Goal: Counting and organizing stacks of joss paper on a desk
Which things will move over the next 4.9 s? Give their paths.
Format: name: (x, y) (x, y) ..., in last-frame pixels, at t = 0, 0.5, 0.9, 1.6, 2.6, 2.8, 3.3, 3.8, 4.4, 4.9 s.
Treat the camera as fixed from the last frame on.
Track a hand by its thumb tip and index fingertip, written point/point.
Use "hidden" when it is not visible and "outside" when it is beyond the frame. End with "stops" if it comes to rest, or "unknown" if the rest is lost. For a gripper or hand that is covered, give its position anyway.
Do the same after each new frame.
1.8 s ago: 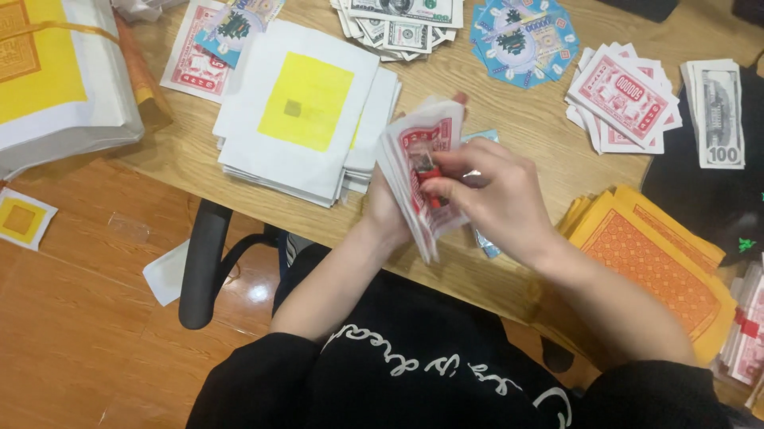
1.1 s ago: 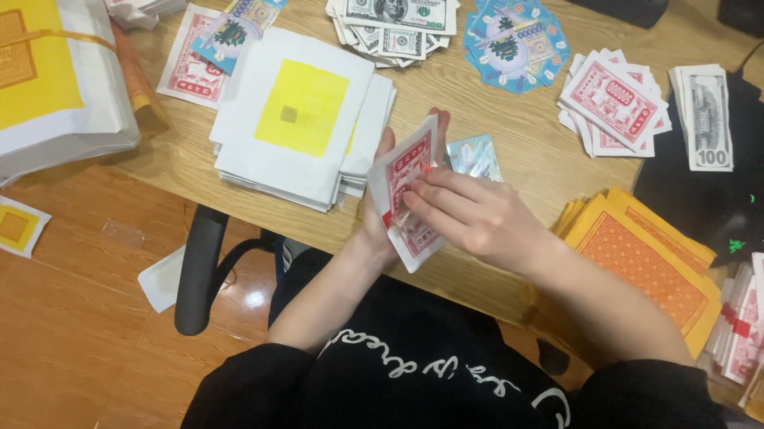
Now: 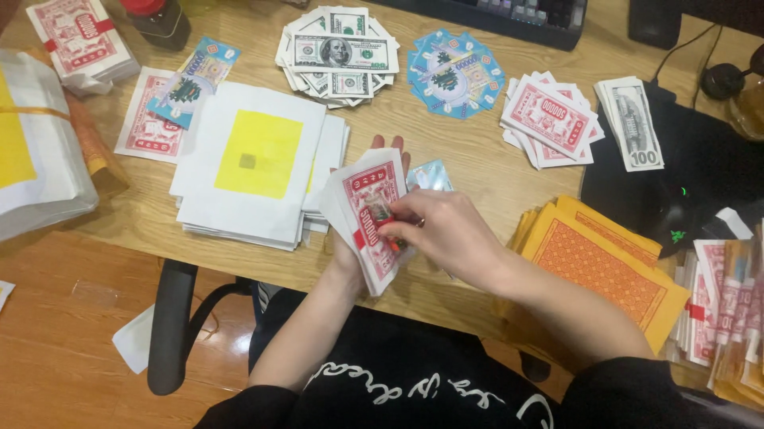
stack of red-and-white joss paper notes: (369, 218) (370, 224) (378, 213) (381, 218) (377, 214) (386, 210) (389, 213) (378, 208) (382, 207) (382, 201)
small red and clear lighter: (386, 224) (366, 229) (385, 226) (386, 217) (374, 226) (383, 221) (374, 210) (369, 233) (380, 213) (375, 213)
left hand: (326, 174)/(377, 140) (328, 183)/(383, 163) (332, 170)/(385, 138) (346, 177)/(390, 146) (328, 176)/(363, 133) (335, 176)/(380, 135) (346, 198)/(393, 174) (356, 196)/(385, 179) (330, 167)/(397, 148) (320, 168)/(383, 145)
right hand: (383, 231)/(387, 210) (385, 233)/(376, 222) (400, 232)/(389, 211) (395, 234)/(393, 215) (388, 229)/(384, 215) (382, 238)/(390, 220) (376, 223)/(378, 205) (381, 235)/(372, 224) (389, 232)/(390, 214) (384, 222)/(385, 215)

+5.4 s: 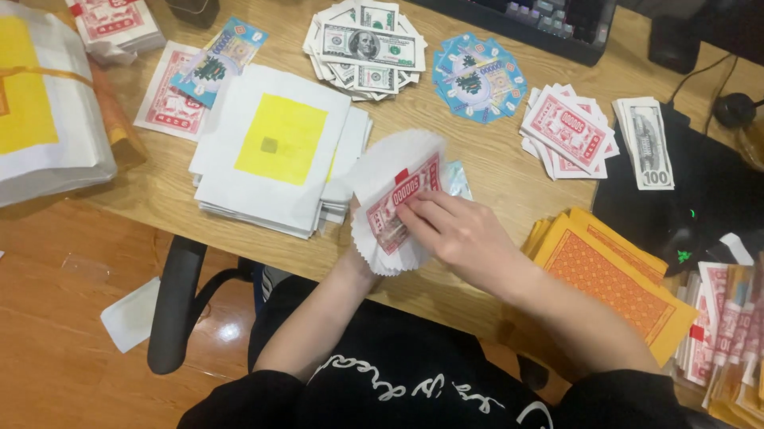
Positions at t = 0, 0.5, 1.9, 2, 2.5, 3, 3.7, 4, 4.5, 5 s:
stack of red-and-white joss paper notes: (399, 203) (407, 200) (399, 195) (400, 190) (407, 198) (415, 202) (420, 199) (439, 162) (413, 158) (416, 151)
small red and clear lighter: (401, 219) (407, 232) (426, 220) (428, 209) (423, 224) (418, 233) (424, 206) (451, 186) (473, 221) (491, 227)
left hand: (313, 181)/(359, 167) (312, 183)/(359, 167) (374, 166)/(432, 168) (372, 169)/(429, 170) (308, 190)/(363, 177) (340, 157)/(418, 139) (380, 182)/(435, 168) (420, 198)/(412, 176) (393, 172)/(373, 145) (392, 171)/(370, 143)
right hand: (413, 219)/(407, 212) (427, 220)/(417, 217) (435, 208)/(433, 200) (432, 206)/(431, 196) (435, 214)/(433, 202) (431, 226)/(428, 209) (415, 215)/(429, 191) (433, 195)/(446, 171) (470, 231)/(471, 209) (492, 188)/(506, 127)

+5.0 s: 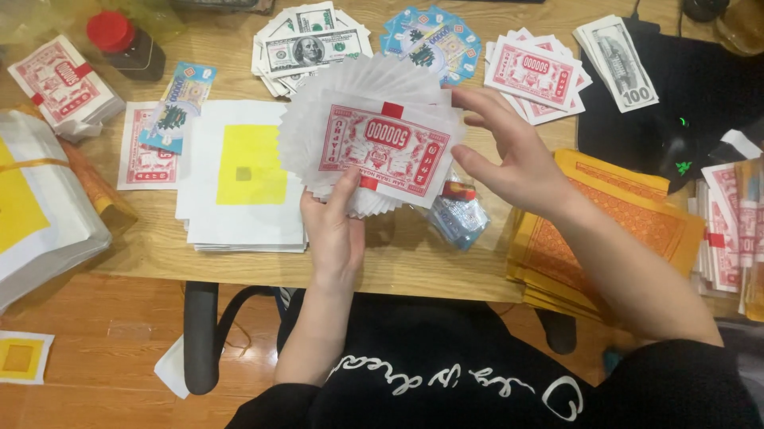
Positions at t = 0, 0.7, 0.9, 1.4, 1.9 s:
stack of red-and-white joss paper notes: (372, 138) (373, 141) (372, 142) (397, 166) (414, 183)
left hand: (356, 164)/(330, 144) (359, 171)/(343, 146) (358, 172)/(342, 146) (388, 178)/(365, 165) (410, 208)/(360, 172)
right hand: (454, 153)/(449, 90) (430, 128)/(429, 70) (429, 126)/(427, 90) (445, 166)/(448, 132) (461, 176)/(464, 166)

